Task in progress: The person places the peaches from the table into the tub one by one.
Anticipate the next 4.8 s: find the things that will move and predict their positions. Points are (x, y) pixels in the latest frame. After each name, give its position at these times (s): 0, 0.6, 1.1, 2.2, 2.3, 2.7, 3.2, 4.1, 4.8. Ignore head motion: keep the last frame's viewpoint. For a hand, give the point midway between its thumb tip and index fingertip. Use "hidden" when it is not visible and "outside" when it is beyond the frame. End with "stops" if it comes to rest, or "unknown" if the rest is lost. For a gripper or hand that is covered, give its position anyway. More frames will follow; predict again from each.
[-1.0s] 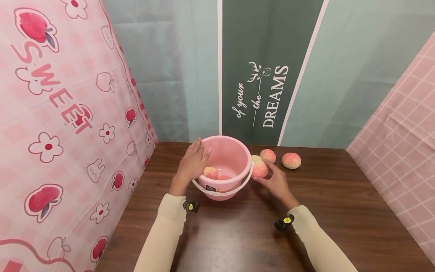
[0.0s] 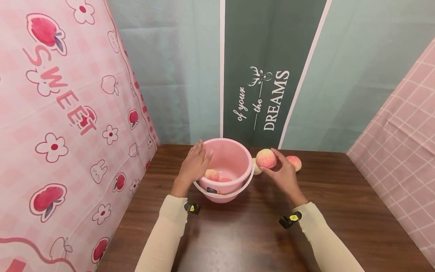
pink and yellow peach: (266, 159) (263, 154) (260, 153) (249, 153) (248, 154) (246, 154) (244, 154) (227, 172) (227, 172)
right hand: (271, 160) (269, 155) (266, 154) (255, 155) (254, 155) (252, 156) (251, 157) (259, 152) (269, 155)

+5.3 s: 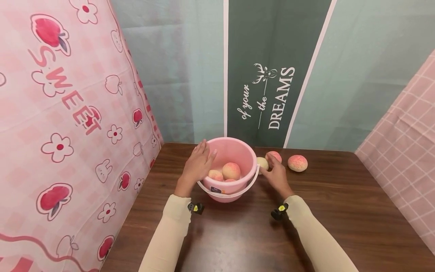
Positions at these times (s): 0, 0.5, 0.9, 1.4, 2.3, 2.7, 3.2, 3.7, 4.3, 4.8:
pale yellow peach: (262, 165) (262, 165) (261, 165) (262, 166) (263, 170) (265, 167) (268, 156) (267, 150) (260, 149) (251, 152)
right hand: (268, 161) (266, 164) (263, 165) (262, 166) (264, 170) (269, 167) (271, 155) (273, 147) (266, 144) (255, 148)

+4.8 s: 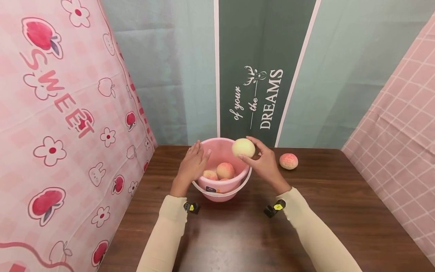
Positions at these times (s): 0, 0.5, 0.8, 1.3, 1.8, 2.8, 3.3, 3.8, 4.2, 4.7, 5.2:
pale yellow peach: (243, 149) (241, 151) (240, 151) (238, 152) (213, 173) stops
right hand: (248, 147) (244, 149) (244, 150) (243, 151) (247, 147) (269, 150) (272, 155) stops

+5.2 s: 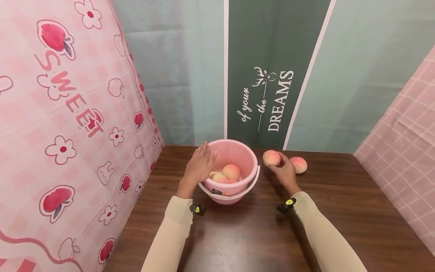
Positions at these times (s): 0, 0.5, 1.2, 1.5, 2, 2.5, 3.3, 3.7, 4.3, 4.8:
pink and yellow peach: (271, 158) (271, 154) (267, 148) (264, 147) (259, 146) (252, 150) (240, 157) (222, 163) stops
right hand: (278, 159) (277, 154) (274, 149) (272, 147) (265, 146) (259, 151) (251, 155) (252, 155) (263, 152) (279, 152)

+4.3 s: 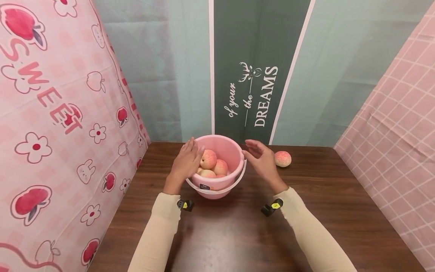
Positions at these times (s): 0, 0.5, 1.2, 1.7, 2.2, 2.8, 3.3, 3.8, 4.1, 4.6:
pink and yellow peach: (282, 159) (282, 159) (282, 159) (283, 158) (282, 159) (280, 158) (273, 161) (269, 152) (262, 145) (255, 140)
right hand: (250, 147) (265, 147) (291, 152) (293, 157) (291, 158) (287, 158) (280, 161) (275, 153) (269, 145) (261, 141)

